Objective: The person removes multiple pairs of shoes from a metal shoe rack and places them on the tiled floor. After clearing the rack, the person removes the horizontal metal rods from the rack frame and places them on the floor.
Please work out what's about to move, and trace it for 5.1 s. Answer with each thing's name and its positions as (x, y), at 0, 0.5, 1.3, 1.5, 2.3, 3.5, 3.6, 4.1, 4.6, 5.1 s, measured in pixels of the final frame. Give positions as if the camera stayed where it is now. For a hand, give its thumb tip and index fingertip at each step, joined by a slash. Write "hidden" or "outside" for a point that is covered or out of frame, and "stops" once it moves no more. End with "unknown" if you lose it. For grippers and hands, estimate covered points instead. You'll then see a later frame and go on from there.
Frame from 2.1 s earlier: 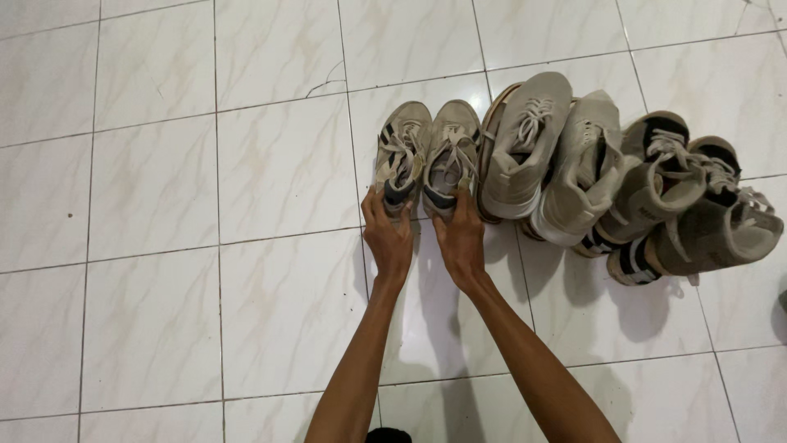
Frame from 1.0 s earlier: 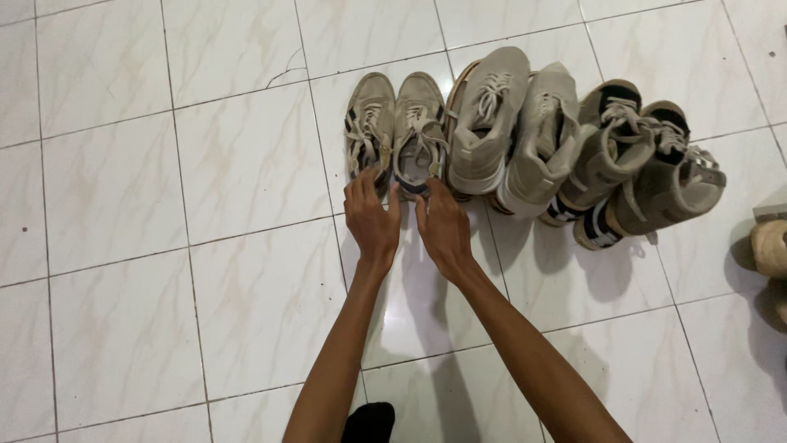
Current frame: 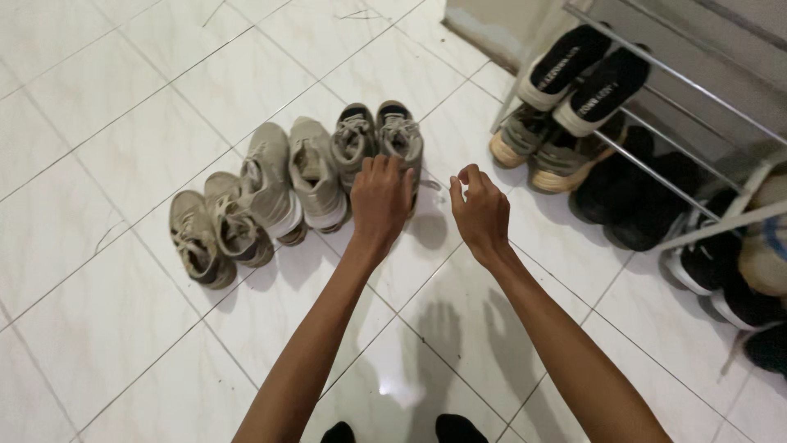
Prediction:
black slip-on shoe with white sole: (564, 65) (564, 65) (564, 65) (555, 60) (551, 66) (492, 92) (472, 93) (346, 93) (213, 132) (159, 195)
black slip-on shoe with white sole: (603, 91) (603, 91) (603, 91) (590, 84) (589, 87) (534, 123) (514, 123) (398, 112) (267, 134) (203, 182)
left hand: (411, 173)/(401, 165) (507, 157)/(497, 149) (531, 123)/(532, 68) (532, 115)/(529, 69) (532, 115)/(527, 81) (486, 153)/(466, 114) (469, 152)/(448, 116) (351, 167)/(320, 136) (241, 198)/(192, 186) (194, 249)/(144, 248)
right hand: (454, 180)/(463, 180) (566, 176)/(573, 174) (543, 133)/(584, 93) (544, 125)/(587, 92) (545, 126)/(571, 97) (502, 174)/(525, 140) (486, 177)/(507, 143) (383, 179)/(392, 139) (267, 202)/(256, 158) (218, 249)/(199, 213)

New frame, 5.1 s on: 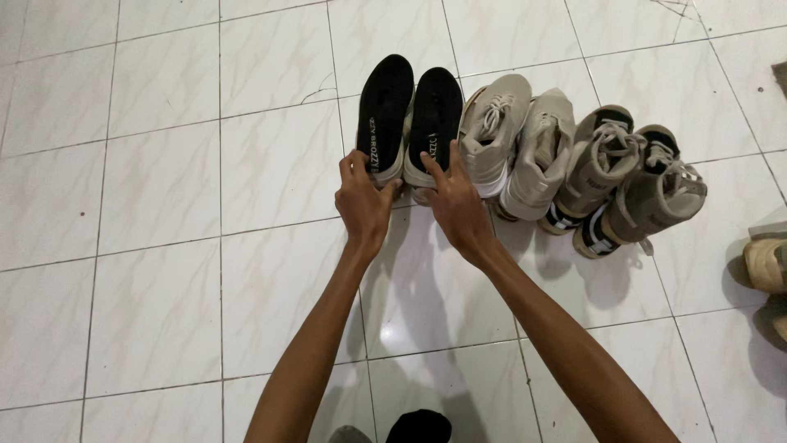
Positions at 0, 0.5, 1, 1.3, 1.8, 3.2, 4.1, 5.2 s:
black slip-on shoe with white sole: (385, 116) (377, 136) (387, 141) (382, 160) stops
black slip-on shoe with white sole: (434, 124) (424, 139) (435, 145) (433, 165) stops
olive green sneaker: (767, 265) (767, 265) (767, 265) (767, 265) (767, 265) (767, 265) outside outside
left hand: (399, 180)/(367, 160) (388, 196)/(366, 169) (404, 185)/(373, 161) (429, 174)/(418, 157) (558, 206)/(555, 192) outside (783, 263)/outside (763, 303)/(771, 260)
right hand: (419, 192)/(424, 154) (422, 196)/(420, 165) (423, 205)/(429, 169) (454, 194)/(463, 175) (579, 213)/(588, 207) outside outside outside

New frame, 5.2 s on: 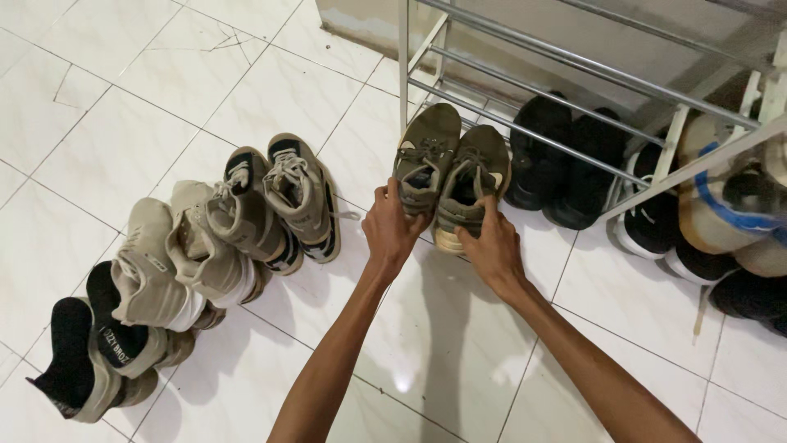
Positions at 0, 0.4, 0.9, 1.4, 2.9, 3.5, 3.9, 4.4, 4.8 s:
olive green sneaker: (425, 158) (404, 175) (319, 170) (152, 208) (125, 243) (137, 227) stops
olive green sneaker: (472, 185) (461, 197) (393, 181) (253, 186) (217, 203) (236, 211) stops
left hand: (424, 216)/(399, 187) (407, 238)/(373, 205) (341, 239)/(283, 209) (194, 274)/(121, 272) (160, 281)/(115, 272) (271, 230)/(255, 217) (455, 216)/(446, 200) (528, 210)/(518, 186) (537, 214)/(526, 173)
right hand: (459, 230)/(479, 203) (448, 254)/(469, 227) (386, 258)/(404, 223) (252, 271)/(262, 226) (213, 263)/(218, 203) (338, 232)/(347, 199) (484, 215)/(495, 198) (564, 215)/(578, 202) (556, 225)/(586, 187)

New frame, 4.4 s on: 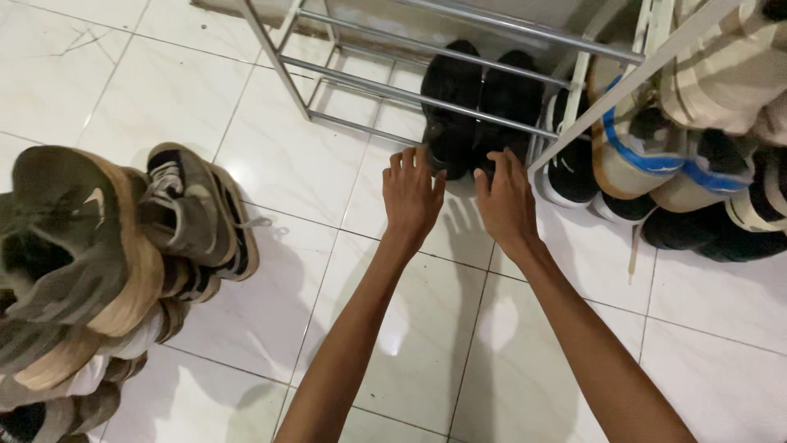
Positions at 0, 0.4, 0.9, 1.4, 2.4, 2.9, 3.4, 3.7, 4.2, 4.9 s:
black lace-up sneaker: (450, 108) (450, 108) (450, 115) (432, 126) (215, 149) (19, 178) outside outside outside outside
black lace-up sneaker: (508, 111) (508, 111) (507, 124) (487, 139) (309, 147) (175, 146) outside outside outside outside
left hand: (442, 173)/(426, 148) (458, 174)/(438, 131) (455, 181)/(440, 135) (442, 191)/(423, 151) (256, 244)/(195, 195) (117, 283)/outside outside outside outside outside
right hand: (478, 172)/(492, 155) (476, 184)/(501, 136) (482, 194)/(500, 142) (471, 207)/(480, 178) (303, 234)/(296, 192) (178, 255)/(138, 199) (21, 282)/outside outside outside outside

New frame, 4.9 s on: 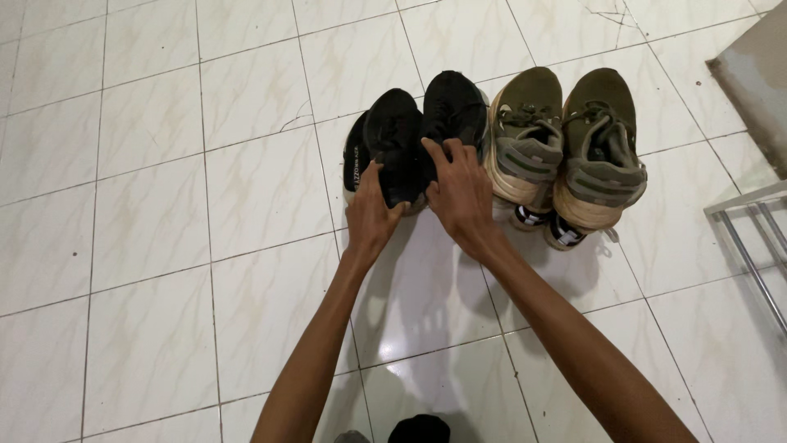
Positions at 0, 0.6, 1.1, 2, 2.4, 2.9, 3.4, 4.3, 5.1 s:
black lace-up sneaker: (395, 145) (387, 144) (397, 152) (402, 188) (402, 188) (402, 188) (402, 188) hidden hidden
black lace-up sneaker: (453, 126) (443, 127) (448, 131) (454, 163) (454, 163) (454, 163) (454, 163) hidden hidden
left hand: (408, 206)/(379, 163) (403, 199)/(372, 157) (408, 204)/(381, 163) (530, 188)/(525, 175) (666, 240)/(660, 230) (786, 342)/outside outside outside outside
right hand: (436, 188)/(429, 139) (429, 190)/(439, 137) (436, 187)/(453, 140) (550, 207)/(558, 187) (687, 275)/(701, 259) outside outside outside outside

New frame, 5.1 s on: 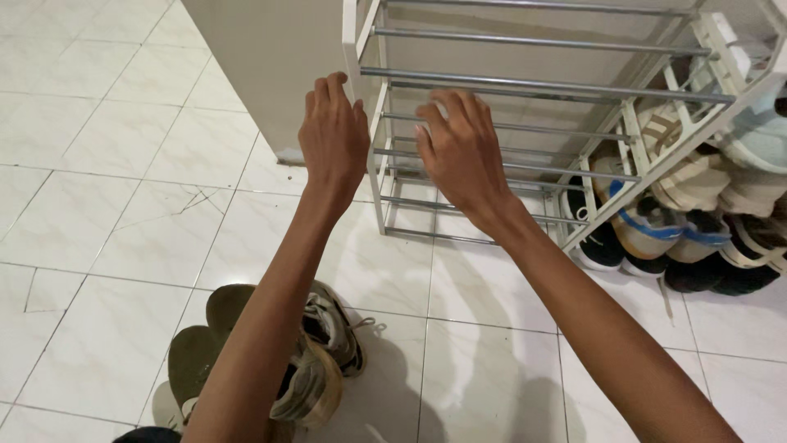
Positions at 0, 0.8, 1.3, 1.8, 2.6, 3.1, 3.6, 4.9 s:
left hand: (359, 103)/(344, 81) (356, 79)/(339, 64) (352, 72)/(342, 59) (358, 73)/(345, 50) (358, 74)/(349, 52) (359, 72)/(349, 50) (359, 73)/(349, 54) (359, 78)/(346, 57)
right hand: (419, 131)/(421, 116) (388, 117)/(393, 72) (373, 87)/(392, 81) (370, 77)/(394, 78) (369, 85)/(380, 71) (362, 80)/(385, 82) (367, 74)/(384, 80) (369, 84)/(380, 73)

